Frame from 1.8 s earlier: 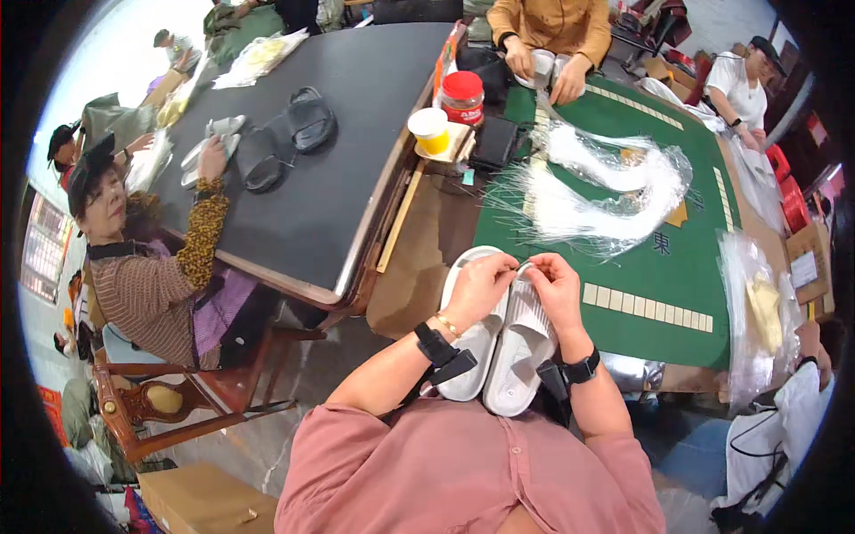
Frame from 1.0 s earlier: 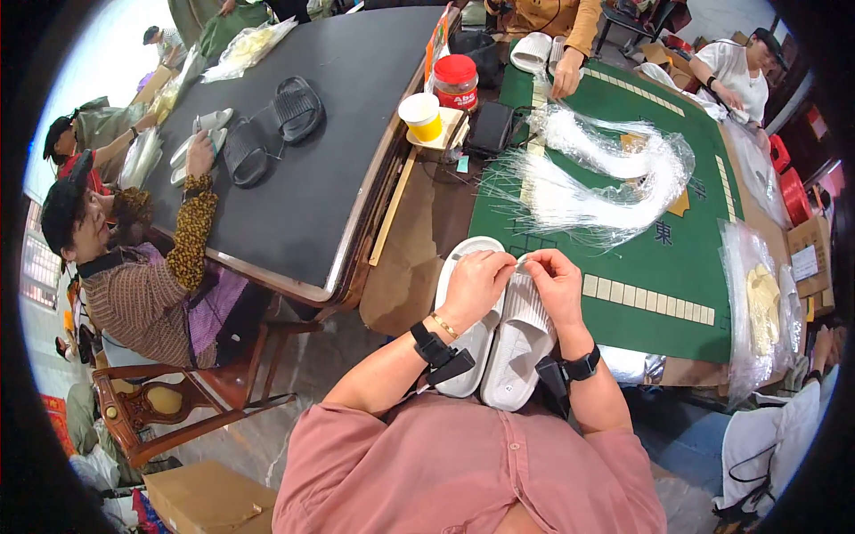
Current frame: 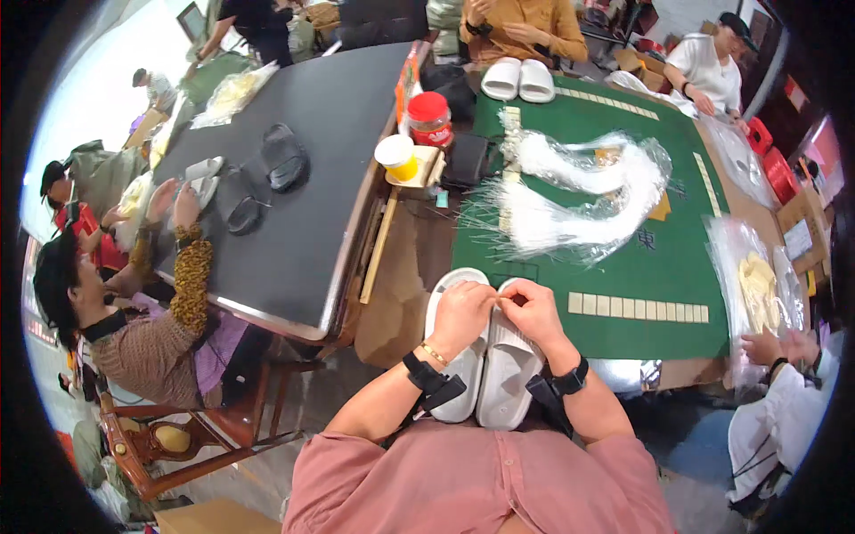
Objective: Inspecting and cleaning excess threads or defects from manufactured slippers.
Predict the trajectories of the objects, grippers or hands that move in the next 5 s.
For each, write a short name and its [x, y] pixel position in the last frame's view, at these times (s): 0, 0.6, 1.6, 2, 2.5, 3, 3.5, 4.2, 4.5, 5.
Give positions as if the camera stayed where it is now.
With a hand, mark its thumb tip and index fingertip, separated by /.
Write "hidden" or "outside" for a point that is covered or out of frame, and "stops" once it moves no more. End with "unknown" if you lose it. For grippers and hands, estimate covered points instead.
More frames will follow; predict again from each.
pair of white slippers: [484, 354] [508, 343] [508, 343] [508, 343] [508, 343] [513, 342] [658, 310] [761, 303] stops
pair of black slippers: [262, 179] [262, 179] [265, 196] [278, 232] [290, 236] stops
left hand: [492, 298]/[493, 296] [389, 250]/[388, 246] [289, 242]/[281, 242] [321, 261]/[318, 259] [369, 294]/[363, 264] [456, 364]/[452, 332] [489, 403]/[508, 372] [438, 423]/[452, 405] [442, 420]/[452, 403] [446, 419]/[455, 404]
right hand: [503, 301]/[506, 300] [563, 269]/[564, 271] [576, 279]/[573, 282] [580, 278]/[577, 280] [726, 326]/[729, 316] [552, 369]/[588, 334] [715, 299]/[731, 288] [536, 488]/[538, 489] [633, 403]/[614, 386] [683, 357]/[675, 345]

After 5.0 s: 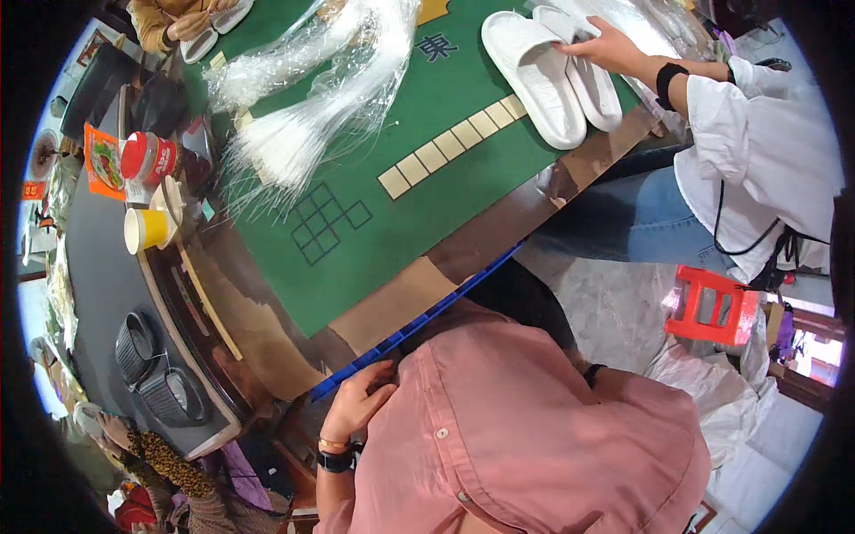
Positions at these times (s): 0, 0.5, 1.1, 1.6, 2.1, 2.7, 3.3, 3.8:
left hand: [392, 387]/[389, 364] [382, 396]/[377, 381] [267, 457]/[276, 462] [282, 454]/[292, 465] [265, 476]/[274, 484] [259, 472]/[270, 477] [250, 462]/[259, 463] [229, 462]/[242, 471]
right hand: [590, 131]/[571, 124] [644, 334]/[643, 329] [609, 361]/[609, 354] [625, 344]/[628, 336] [636, 338]/[639, 330] [649, 341]/[652, 334] [657, 286]/[665, 288] [721, 204]/[719, 203]

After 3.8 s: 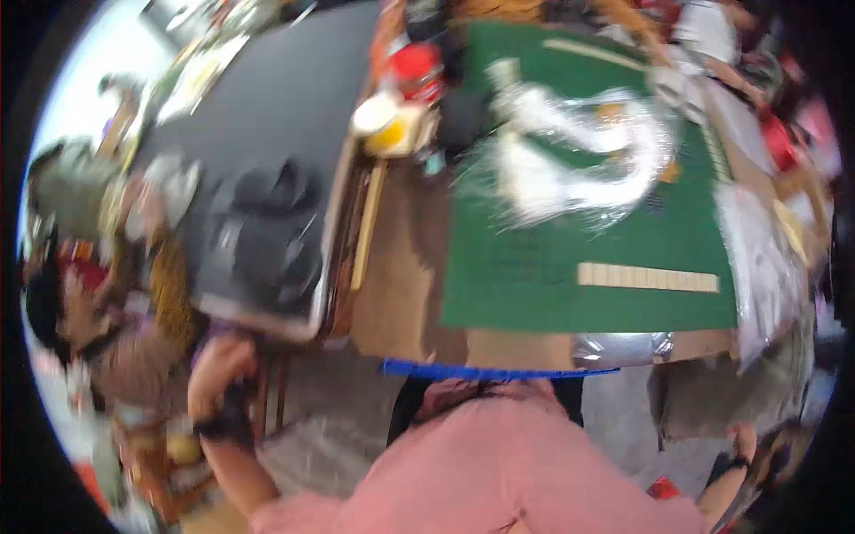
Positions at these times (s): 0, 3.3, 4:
left hand: [248, 349]/[249, 366] outside [542, 45]/[546, 46]
right hand: [735, 430]/[735, 428] outside [601, 14]/[585, 9]

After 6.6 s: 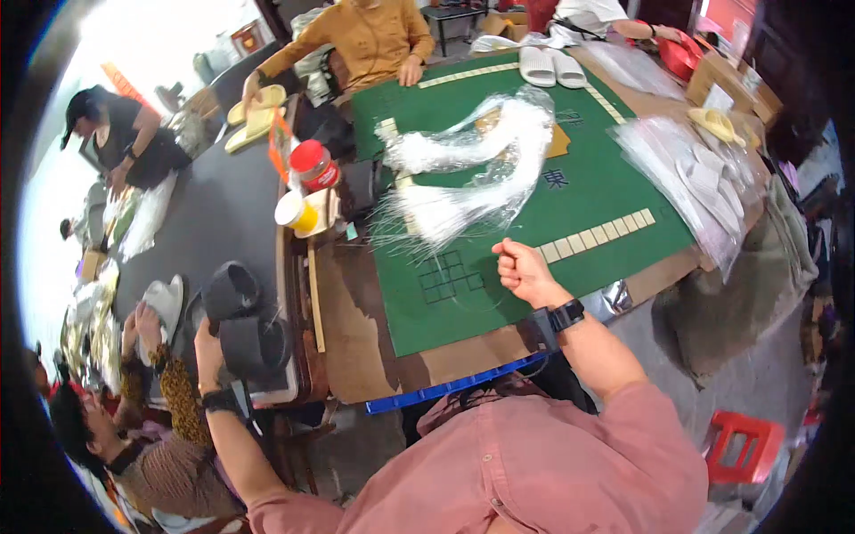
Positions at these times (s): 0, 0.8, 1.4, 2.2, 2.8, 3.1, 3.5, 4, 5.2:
pair of black slippers: [243, 323] [421, 335] [447, 318] [445, 319] stops
thin clear plastic tie: [461, 274] [496, 276] [474, 259] [473, 318] [486, 319] [486, 329] [467, 326] [451, 333] [443, 322]
left hand: [227, 327]/[219, 312] [417, 326]/[399, 328] [448, 342]/[441, 327] [441, 338]/[440, 328] [492, 343]/[487, 322] [500, 336]/[499, 334] [434, 315]/[444, 314] [438, 375]/[443, 383] [400, 289]/[392, 295]
right hand: [505, 241]/[498, 251] [516, 251]/[508, 264] [493, 247]/[482, 254] [481, 318]/[484, 315] [487, 276]/[479, 297] [482, 286]/[471, 298] [497, 333]/[494, 333] [499, 382]/[502, 380] [467, 322]/[473, 318]

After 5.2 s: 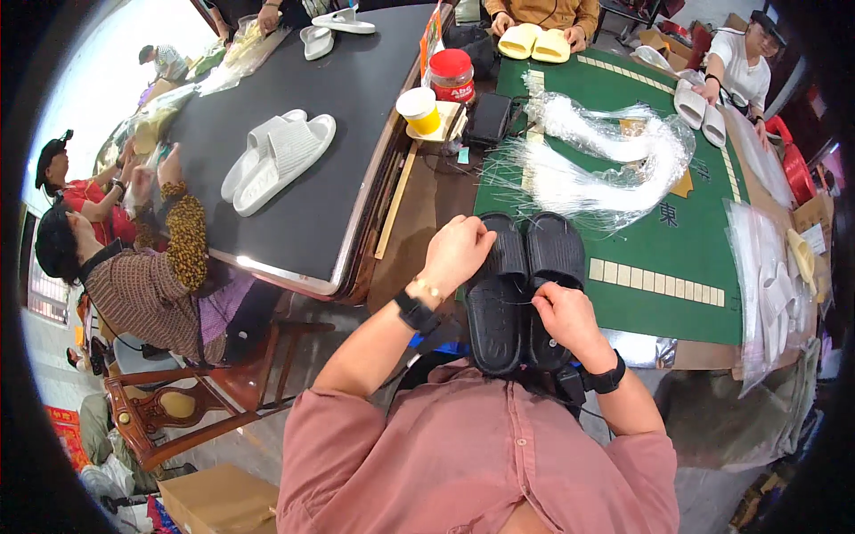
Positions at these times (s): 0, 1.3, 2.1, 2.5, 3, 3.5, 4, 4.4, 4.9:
pair of black slippers: [525, 287] [523, 287] [512, 313] [509, 299] [503, 303] [507, 303] [503, 302] [503, 305] [512, 320]
thin clear plastic tie: [514, 287] [524, 306] [531, 258] [536, 246] [549, 237] [518, 224] [514, 230] [510, 235] [519, 234]
left hand: [491, 235]/[479, 237] [503, 312]/[505, 286] [500, 334]/[495, 298] [499, 334]/[494, 297] [500, 335]/[496, 299] [501, 332]/[498, 298] [504, 330]/[502, 304] [505, 319]/[509, 291] [537, 231]/[535, 231]
right hand: [536, 299]/[542, 298] [547, 302]/[549, 283] [561, 277]/[562, 268] [565, 245]/[571, 245] [580, 247]/[583, 257] [537, 219]/[537, 213] [511, 230]/[510, 227] [527, 228]/[530, 230] [541, 230]/[540, 231]

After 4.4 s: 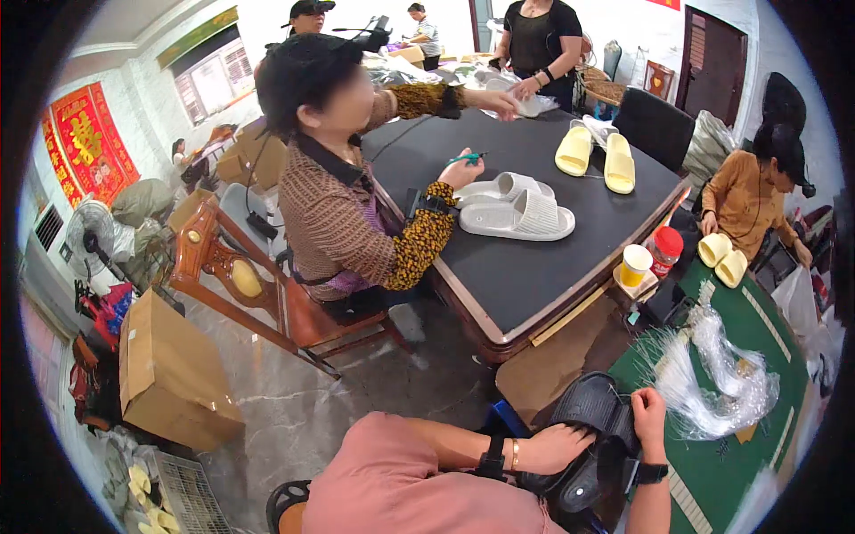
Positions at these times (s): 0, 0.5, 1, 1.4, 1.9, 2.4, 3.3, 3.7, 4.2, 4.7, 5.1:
pair of black slippers: [584, 438] [577, 453] [578, 449] [580, 449] [575, 452] [575, 453] [583, 450] [579, 439] [587, 441] [583, 454] [581, 458]
thin clear plastic tie: [621, 394] [628, 397] [636, 401] [634, 399] [633, 399] hidden hidden hidden hidden [638, 400] [639, 401]
left hand: [578, 449]/[598, 431] [645, 402]/[641, 403] [630, 400]/[628, 399] [629, 399]/[630, 395] [628, 396]/[627, 393] [628, 396]/[628, 394] [626, 389]/[622, 390] [627, 388]/[624, 391] [632, 395]/[629, 394] [632, 401]/[630, 398] [636, 402]/[632, 400]

